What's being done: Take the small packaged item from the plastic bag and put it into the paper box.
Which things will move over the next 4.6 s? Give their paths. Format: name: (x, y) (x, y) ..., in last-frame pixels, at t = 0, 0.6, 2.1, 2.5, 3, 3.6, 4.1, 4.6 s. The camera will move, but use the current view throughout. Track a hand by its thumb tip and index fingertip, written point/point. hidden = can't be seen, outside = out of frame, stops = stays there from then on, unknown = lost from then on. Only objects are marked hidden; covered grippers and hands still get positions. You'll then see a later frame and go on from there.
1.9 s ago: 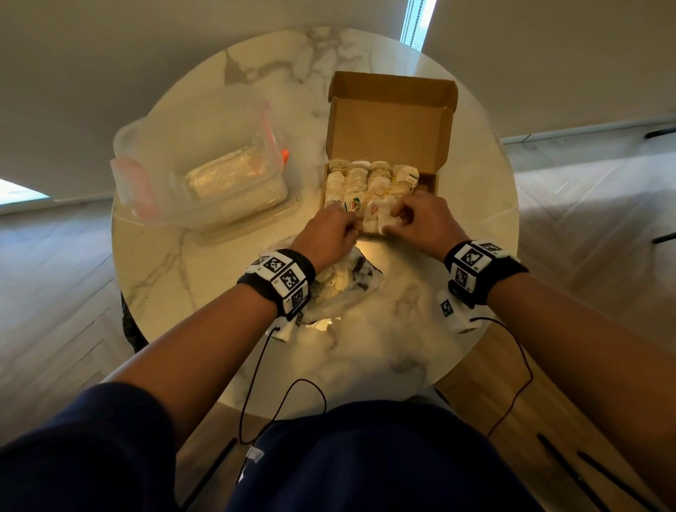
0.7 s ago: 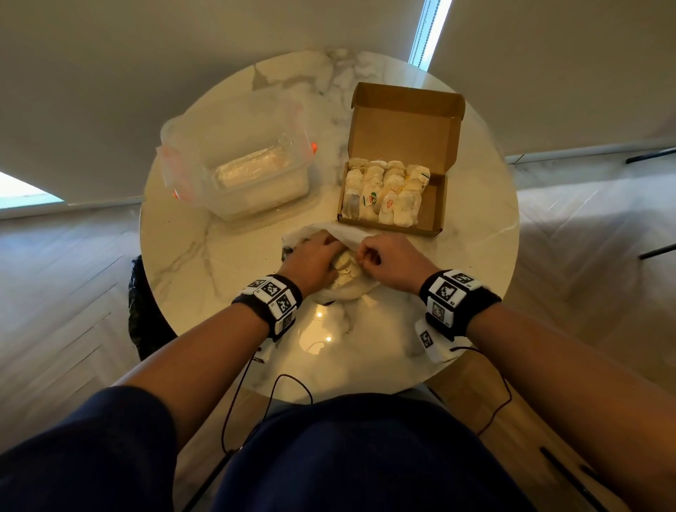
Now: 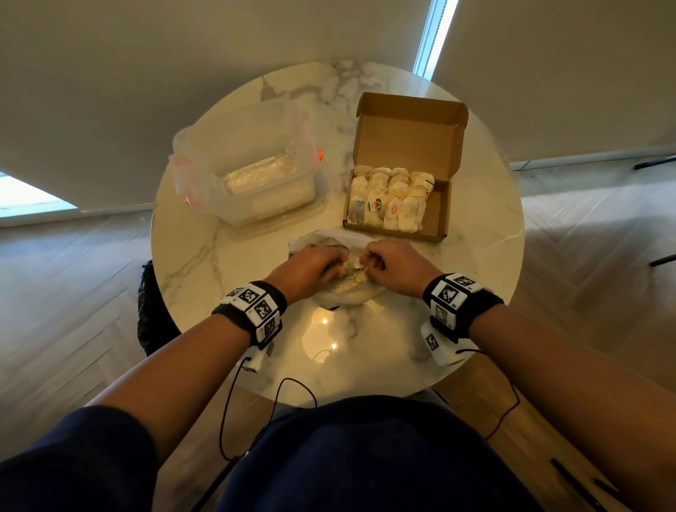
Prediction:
clear plastic bag: (340, 270) (338, 273) (341, 270) (354, 277) stops
small white tea bag: hidden (346, 259) (363, 249) (360, 253) (348, 247) (367, 242) (437, 192) (434, 185)
left hand: (343, 268)/(346, 264) (349, 274)/(349, 246) (362, 267)/(358, 271) (355, 267)/(345, 270) (348, 252)/(343, 234) (365, 243)/(360, 244) (386, 221)/(388, 219) (387, 226)/(390, 229)
right hand: (371, 268)/(363, 263) (357, 267)/(363, 268) (366, 235)/(368, 233) (370, 229)/(372, 225) (361, 249)/(354, 242) (375, 237)/(372, 236) (444, 193)/(443, 191) (440, 182)/(447, 176)

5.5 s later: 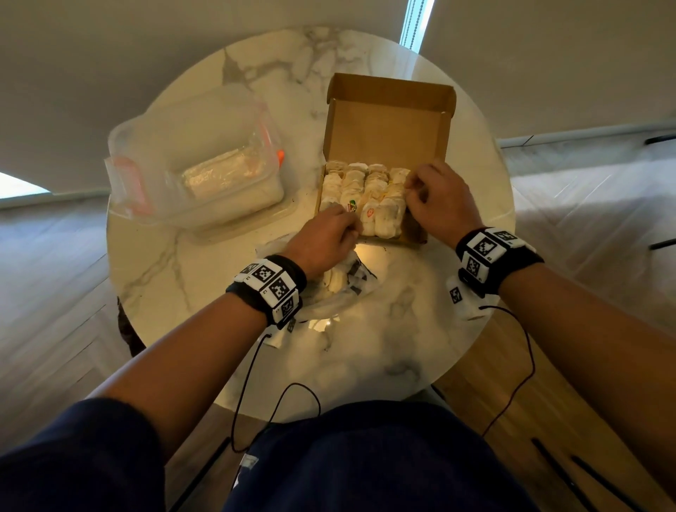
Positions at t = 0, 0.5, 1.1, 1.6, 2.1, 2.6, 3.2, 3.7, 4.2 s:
clear plastic bag: (336, 285) (318, 276) (321, 272) (325, 284) stops
small white tea bag: hidden hidden hidden (313, 283) (320, 284) (321, 283) (336, 271) (328, 275) (321, 279)
left hand: (354, 233)/(359, 231) (309, 280)/(313, 281) (326, 286)/(322, 295) (305, 280)/(307, 281) (304, 286)/(315, 283) (321, 281)/(318, 279) (313, 288)/(327, 270) (315, 274)/(322, 266) (321, 267)/(326, 259)
right hand: (411, 191)/(409, 188) (346, 269)/(344, 262) (369, 276)/(356, 266) (328, 283)/(326, 264) (344, 277)/(338, 268) (325, 286)/(327, 276) (339, 268)/(347, 270) (340, 266)/(343, 263) (336, 275)/(330, 266)

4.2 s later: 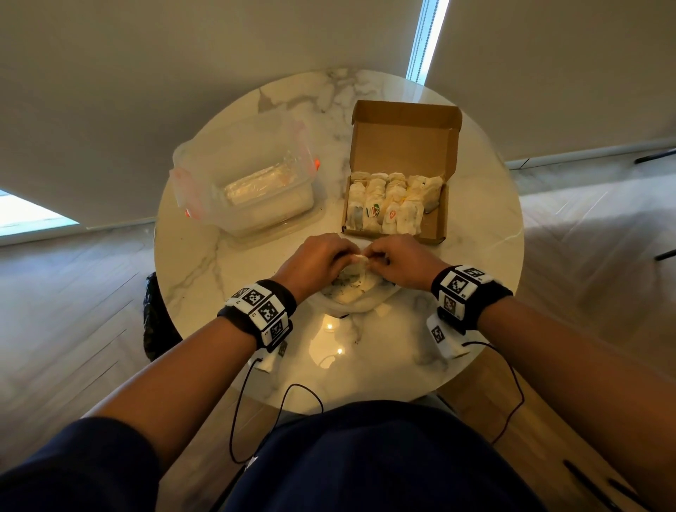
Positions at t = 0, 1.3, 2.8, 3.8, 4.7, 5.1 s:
small white tea bag: (357, 265) (431, 202) stops
left hand: (356, 256)/(359, 250) (388, 234)/(393, 233) (330, 302)/(344, 298) (320, 279)/(328, 264) (337, 278)/(335, 281) (340, 283)/(351, 277)
right hand: (368, 265)/(362, 259) (435, 199)/(438, 198) (373, 281)/(362, 282) (357, 271)/(368, 280) (367, 259)/(368, 259) (367, 263)/(369, 265)

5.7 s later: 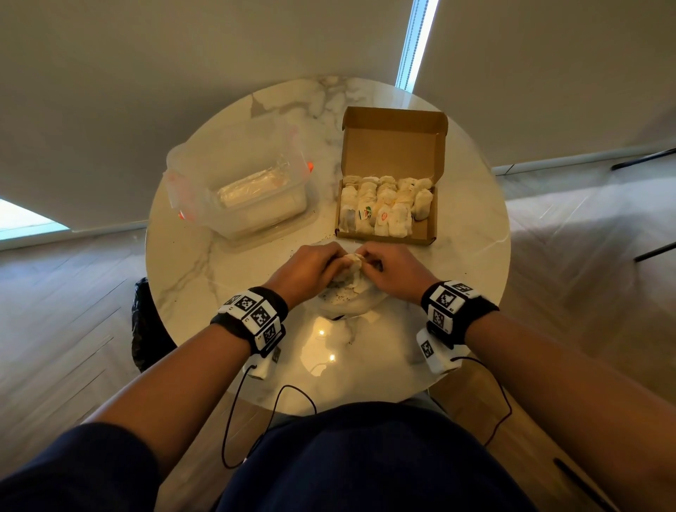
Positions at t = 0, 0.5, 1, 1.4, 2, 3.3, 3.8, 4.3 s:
small white tea bag: (353, 263) (357, 251) (395, 223) (426, 208) (417, 212) stops
left hand: (346, 260)/(345, 260) (350, 261)/(355, 248) (389, 233)/(383, 234) (378, 232)/(382, 227) (374, 237)/(380, 235) (343, 274)/(340, 264) (336, 276)/(339, 274) (340, 268)/(339, 266)
right hand: (360, 267)/(353, 263) (368, 246)/(363, 245) (392, 225)/(392, 221) (429, 203)/(429, 203) (422, 210)/(425, 202) (364, 284)/(358, 285) (355, 276)/(342, 255) (354, 256)/(355, 255)

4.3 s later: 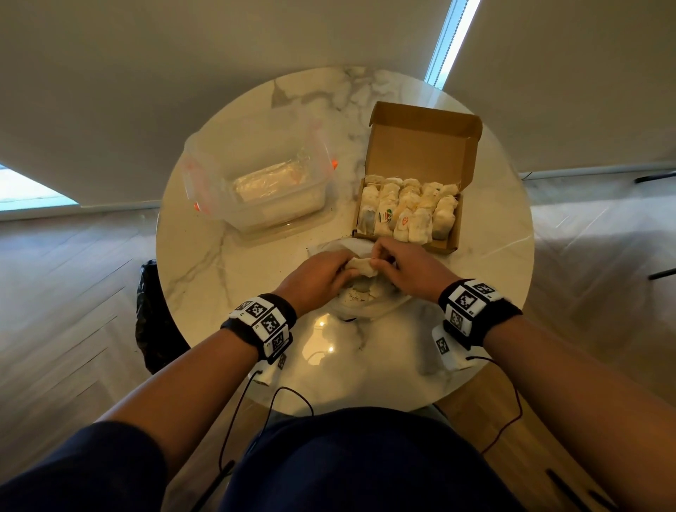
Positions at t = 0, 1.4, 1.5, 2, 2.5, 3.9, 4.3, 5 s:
small white tea bag: (363, 266) (383, 264) (378, 265) (367, 275) (376, 263) (416, 217) (408, 241) (397, 264)
left hand: (358, 273)/(357, 270) (358, 274)/(353, 273) (360, 274)/(357, 273) (361, 270)/(364, 269) (371, 255)/(371, 254) (358, 271)/(362, 267) (346, 287)/(359, 279) (351, 285)/(359, 286)
right hand: (373, 262)/(374, 260) (392, 258)/(388, 245) (385, 259)/(382, 242) (374, 269)/(378, 246) (378, 256)/(382, 258) (422, 211)/(424, 213) (414, 237)/(422, 243) (397, 261)/(402, 262)

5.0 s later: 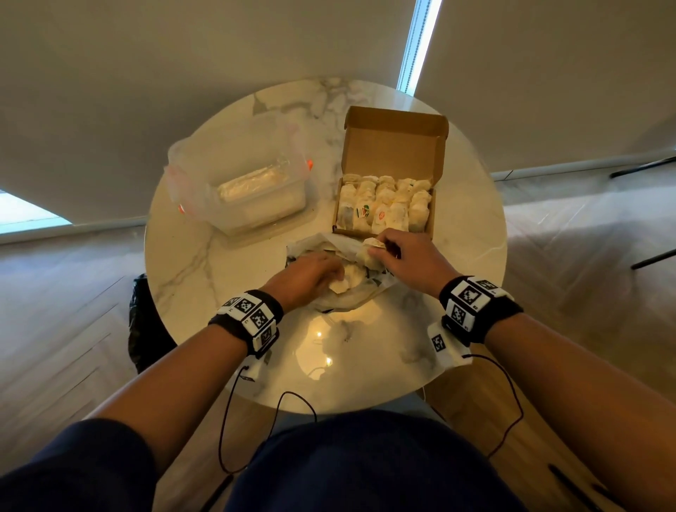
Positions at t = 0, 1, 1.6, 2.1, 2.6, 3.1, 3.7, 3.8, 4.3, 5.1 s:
small white tea bag: (372, 253) (355, 252) (382, 215) (424, 194) (417, 218) stops
left hand: (332, 277)/(339, 278) (351, 254)/(353, 239) (366, 223)/(368, 213) (379, 235)/(384, 228) (376, 235)/(383, 234) (379, 235)/(383, 235) (350, 229)/(352, 222) (336, 241)/(335, 224) (303, 265)/(316, 253) (314, 281)/(323, 265)
right hand: (372, 250)/(377, 252) (361, 254)/(356, 248) (387, 214)/(396, 225) (429, 183)/(431, 190) (421, 214)/(429, 210) (415, 234)/(420, 220) (392, 220)/(395, 216) (376, 232)/(377, 228) (377, 276)/(365, 259) (367, 293)/(357, 287)

